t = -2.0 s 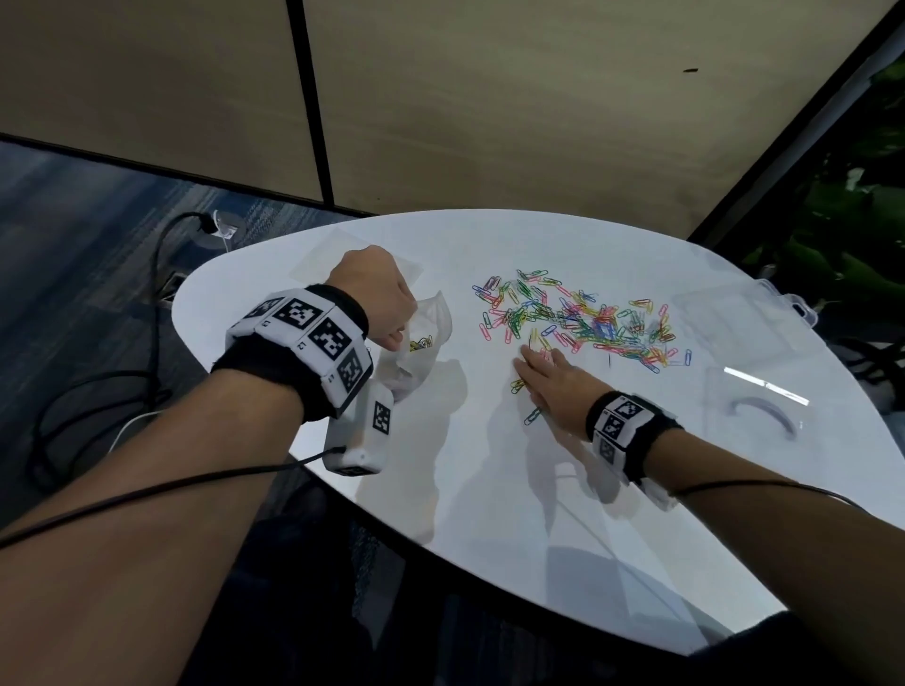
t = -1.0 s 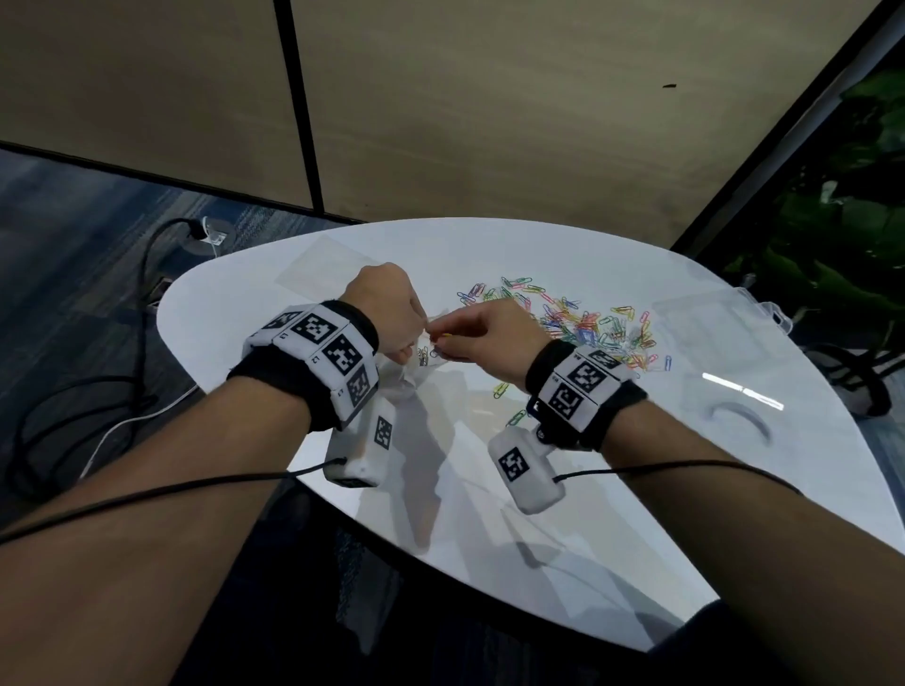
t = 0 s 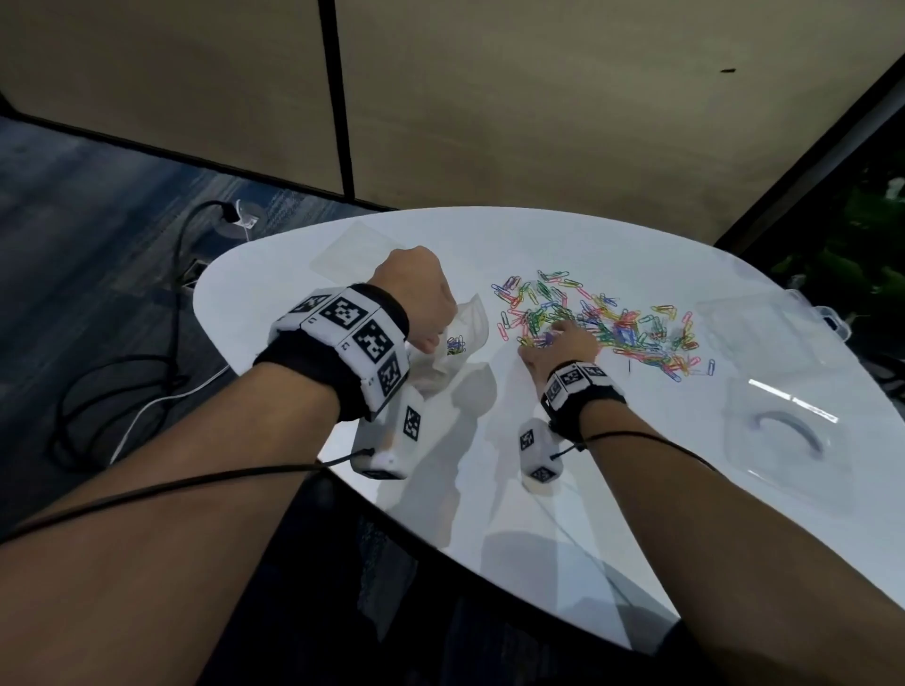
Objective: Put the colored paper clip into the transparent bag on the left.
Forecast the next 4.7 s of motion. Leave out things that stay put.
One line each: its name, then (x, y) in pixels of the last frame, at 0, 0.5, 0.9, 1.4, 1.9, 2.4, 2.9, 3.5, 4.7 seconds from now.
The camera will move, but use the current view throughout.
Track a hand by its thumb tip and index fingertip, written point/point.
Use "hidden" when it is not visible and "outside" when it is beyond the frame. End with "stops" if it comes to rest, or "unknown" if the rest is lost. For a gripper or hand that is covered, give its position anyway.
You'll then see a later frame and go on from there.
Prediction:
small transparent plastic bag: (455, 344) (464, 348) (460, 343) (440, 354) (437, 337) (453, 345) (457, 346) (478, 340) (468, 328)
left hand: (436, 303)/(448, 320) (448, 311)/(463, 327) (442, 301)/(459, 317) (437, 297)/(449, 307) (420, 292)/(431, 300) (431, 302)/(443, 309) (444, 305)/(457, 316) (470, 296)/(484, 307) (456, 280)/(469, 290)
right hand: (523, 344)/(553, 326) (544, 333)/(539, 340) (548, 283)/(542, 288) (454, 321)/(452, 317) (536, 272)/(510, 271) (496, 322)/(494, 306) (558, 320)/(560, 316) (500, 311)/(499, 306) (527, 301)/(527, 301)

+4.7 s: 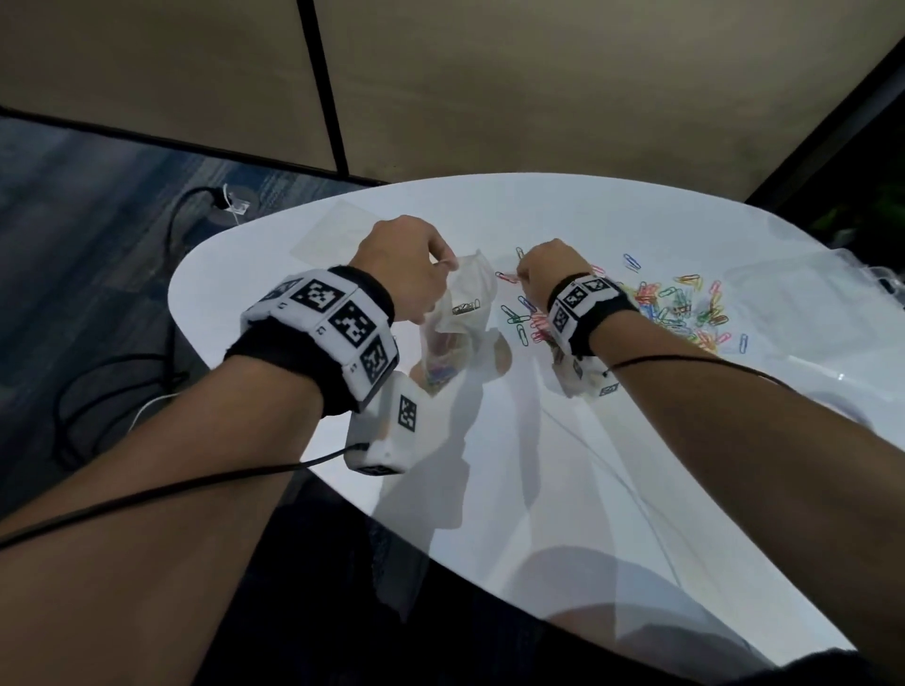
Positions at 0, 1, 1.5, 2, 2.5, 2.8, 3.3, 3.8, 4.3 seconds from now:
small transparent plastic bag: (457, 318) (458, 322) (454, 317) (432, 314) (447, 322) (455, 324) (441, 332) (356, 317) (403, 323)
left hand: (441, 263)/(455, 274) (439, 266)/(454, 268) (430, 260)/(446, 263) (389, 264)/(413, 267) (418, 281)/(441, 288) (433, 286)/(454, 296) (418, 270)/(436, 277) (320, 259)/(345, 268) (364, 288)/(402, 288)
right hand: (531, 279)/(531, 279) (481, 253)/(478, 241) (485, 224)/(480, 235) (495, 301)/(492, 296) (559, 331)/(560, 340) (563, 289)/(564, 287) (463, 288)/(433, 282) (450, 279)/(448, 257) (520, 359)/(515, 312)

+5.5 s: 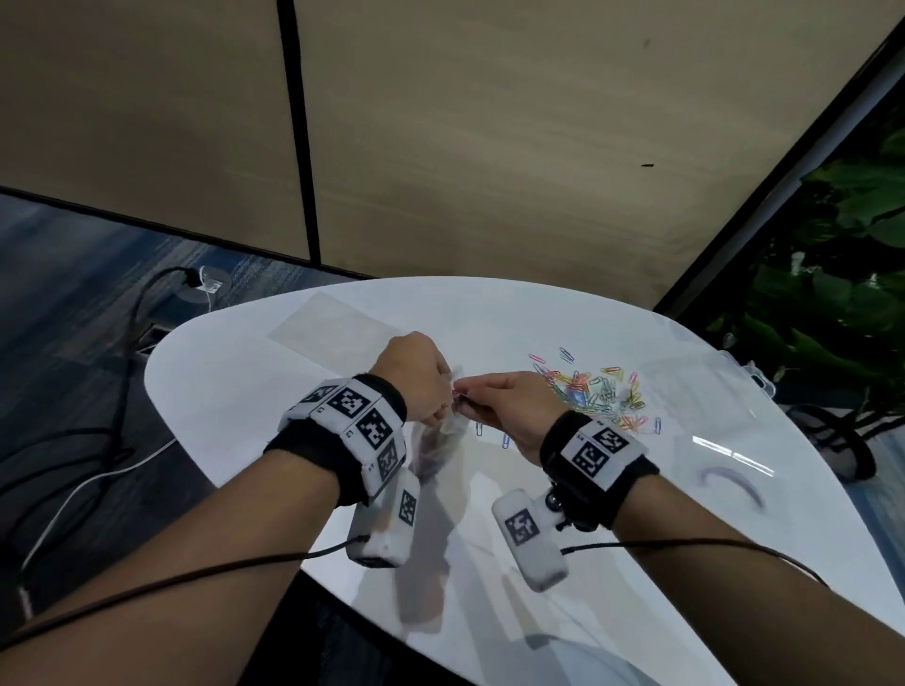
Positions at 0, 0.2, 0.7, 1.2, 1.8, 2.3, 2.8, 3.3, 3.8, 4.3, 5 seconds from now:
small transparent plastic bag: (438, 431) (435, 438) (429, 415) (449, 420) (479, 434) (520, 444) (520, 441) (485, 404) (495, 406) (512, 401) (492, 421)
left hand: (441, 379)/(450, 386) (436, 385)/(446, 386) (410, 369)/(423, 372) (425, 389)/(444, 406) (495, 389)/(501, 397) (523, 386)/(535, 401) (518, 380)/(533, 398) (474, 361)/(488, 372) (485, 366)/(498, 381) (486, 373)/(509, 391) (495, 371)/(511, 387)
right hand: (468, 395)/(459, 391) (453, 398)/(442, 395) (473, 476)/(456, 429) (538, 418)/(524, 400) (572, 371)/(573, 367) (550, 401)/(548, 395) (551, 401)/(533, 405) (595, 434)/(610, 404) (612, 423)/(599, 427) (571, 367)/(561, 361) (534, 387)/(508, 392)

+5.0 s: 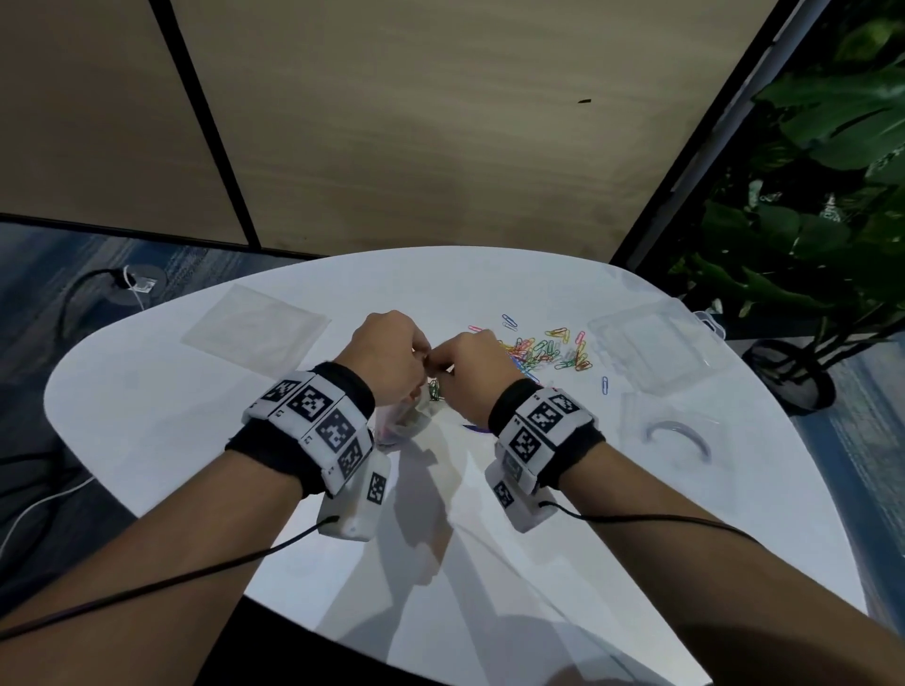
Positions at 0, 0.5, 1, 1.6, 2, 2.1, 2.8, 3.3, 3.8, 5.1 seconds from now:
small transparent plastic bag: (410, 410) (403, 396) (397, 396) (414, 395) (408, 410) (414, 391) (400, 395) (402, 396) (393, 411) (399, 392)
left hand: (408, 358)/(428, 372) (370, 362)/(390, 374) (364, 364)/(389, 371) (390, 356)/(406, 378) (400, 356)/(419, 366) (388, 357)/(408, 373) (368, 362)/(389, 378) (371, 358)/(401, 368) (385, 358)/(405, 362) (367, 362)/(393, 356)
right hand: (451, 369)/(426, 377) (537, 435)/(555, 393) (500, 393)/(489, 380) (509, 342)/(502, 339) (438, 371)/(419, 357) (463, 353)/(453, 339) (496, 390)/(499, 353) (514, 375)/(515, 379) (423, 384)/(415, 367) (453, 385)/(448, 360)

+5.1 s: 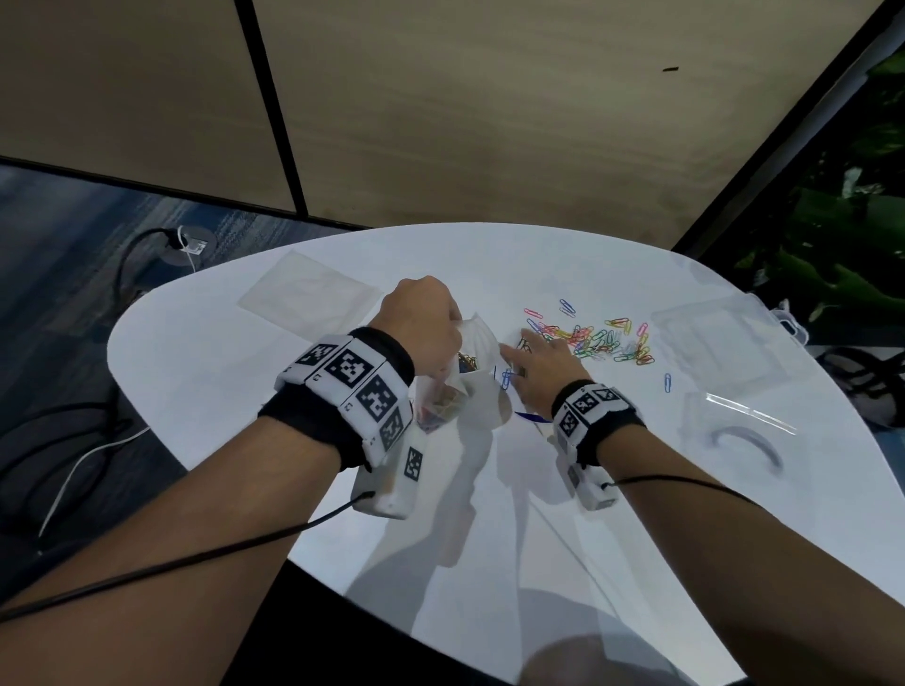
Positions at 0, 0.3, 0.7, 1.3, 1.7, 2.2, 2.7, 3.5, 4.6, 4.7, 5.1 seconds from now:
left hand: (430, 338)/(454, 334) (436, 330)/(459, 326) (435, 335)/(458, 338) (444, 330)/(467, 325) (421, 320)/(445, 320) (425, 324)/(451, 324) (430, 327)/(455, 334) (427, 320)/(450, 312) (430, 321)/(458, 322) (432, 321)/(459, 320) (443, 327)/(462, 325)
right hand: (506, 368)/(502, 342) (534, 384)/(517, 377) (556, 367)/(555, 364) (513, 313)/(481, 313) (548, 312)/(557, 290) (555, 368)/(550, 369) (527, 315)/(521, 309) (494, 419)/(489, 373) (593, 337)/(591, 335) (580, 315)/(574, 315) (480, 328)/(467, 326)

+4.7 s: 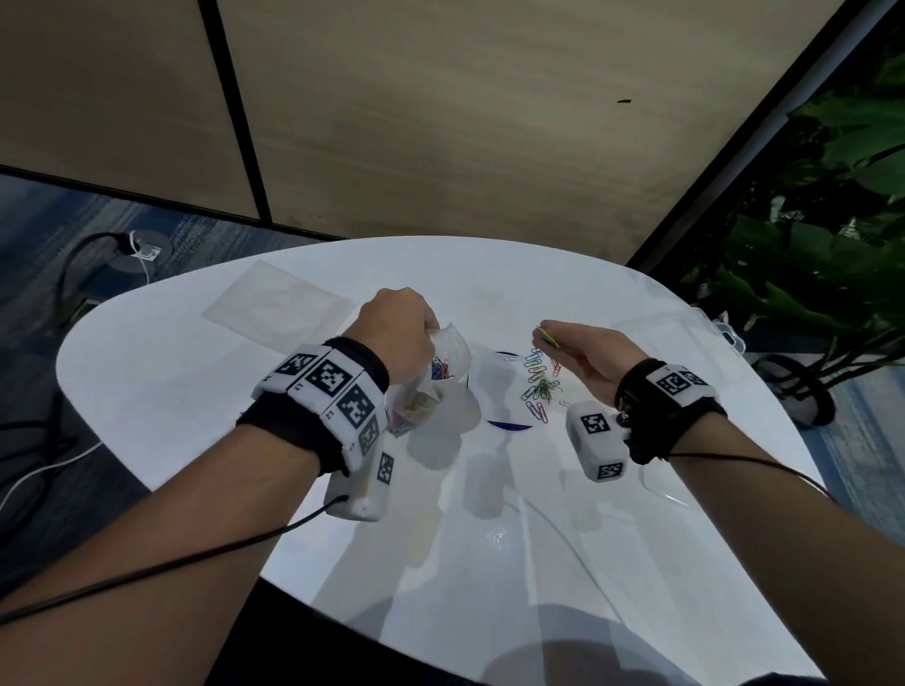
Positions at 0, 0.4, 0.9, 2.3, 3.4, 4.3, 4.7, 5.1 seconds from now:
left hand: (410, 335)/(436, 334) (421, 341)/(438, 339) (401, 350)/(420, 345) (405, 338)/(427, 340) (422, 335)/(440, 335) (420, 340)/(445, 343) (434, 341)/(451, 348) (417, 343)/(442, 339)
right hand: (549, 329)/(543, 328) (456, 342)/(444, 340) (550, 433)/(582, 388) (546, 374)/(548, 372) (570, 340)/(578, 326) (542, 329)/(539, 328) (462, 343)/(458, 343) (581, 312)/(582, 308)

